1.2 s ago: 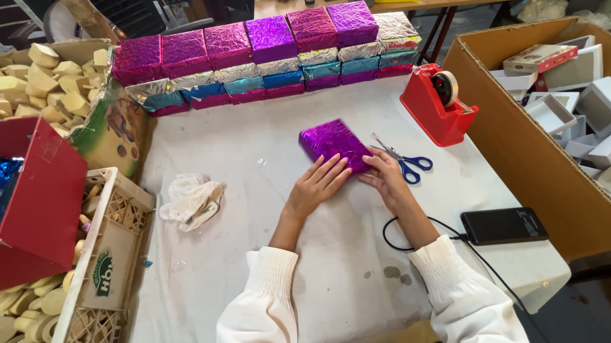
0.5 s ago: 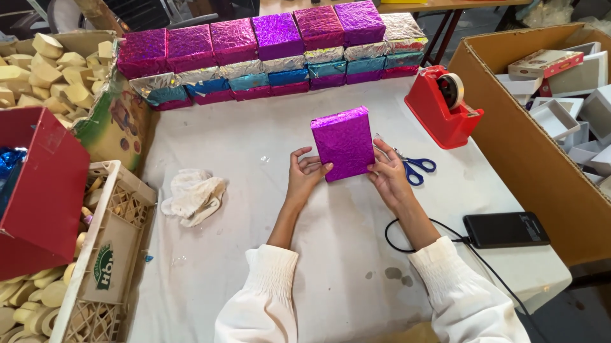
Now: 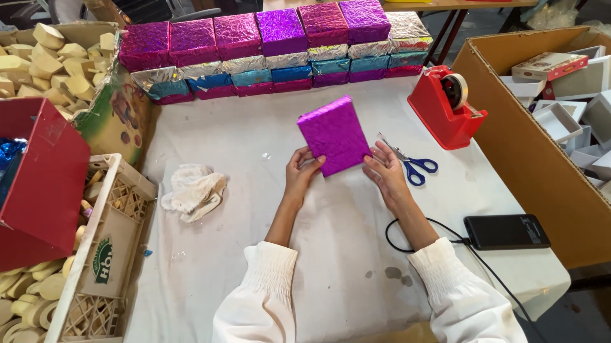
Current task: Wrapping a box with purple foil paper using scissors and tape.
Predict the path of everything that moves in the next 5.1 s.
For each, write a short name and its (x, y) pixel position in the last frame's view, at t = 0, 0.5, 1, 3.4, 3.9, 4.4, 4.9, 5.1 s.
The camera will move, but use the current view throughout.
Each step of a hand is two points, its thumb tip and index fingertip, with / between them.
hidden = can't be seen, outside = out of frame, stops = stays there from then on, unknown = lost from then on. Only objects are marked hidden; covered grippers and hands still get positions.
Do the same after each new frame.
purple foil-wrapped flat box: (334, 136) (336, 135) (355, 161) (348, 164) stops
right hand: (368, 160)/(374, 143) (368, 156)/(366, 145) (387, 151)/(382, 141) (373, 159)/(372, 147) stops

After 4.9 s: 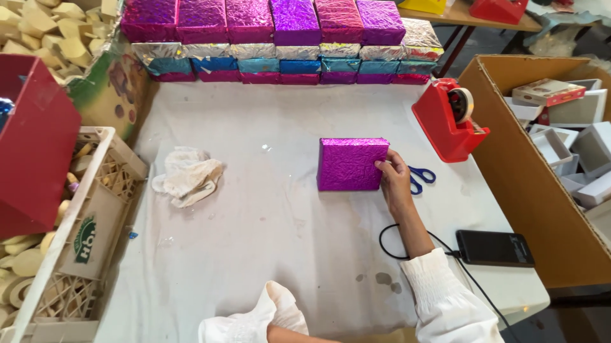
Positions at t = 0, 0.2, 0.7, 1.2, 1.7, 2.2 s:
purple foil-wrapped flat box: (351, 164) (350, 164) (356, 170) (350, 175) (353, 160) (378, 140)
left hand: outside/(486, 330) outside/(473, 299) (353, 169)/(338, 131) (352, 172)/(340, 152) (328, 144)/(304, 134) (375, 205)/(356, 172)
right hand: (376, 163)/(376, 150) (375, 163)/(375, 150) (378, 172)/(379, 152) (373, 174)/(371, 154) (379, 169)/(376, 160) (401, 160)/(400, 160)

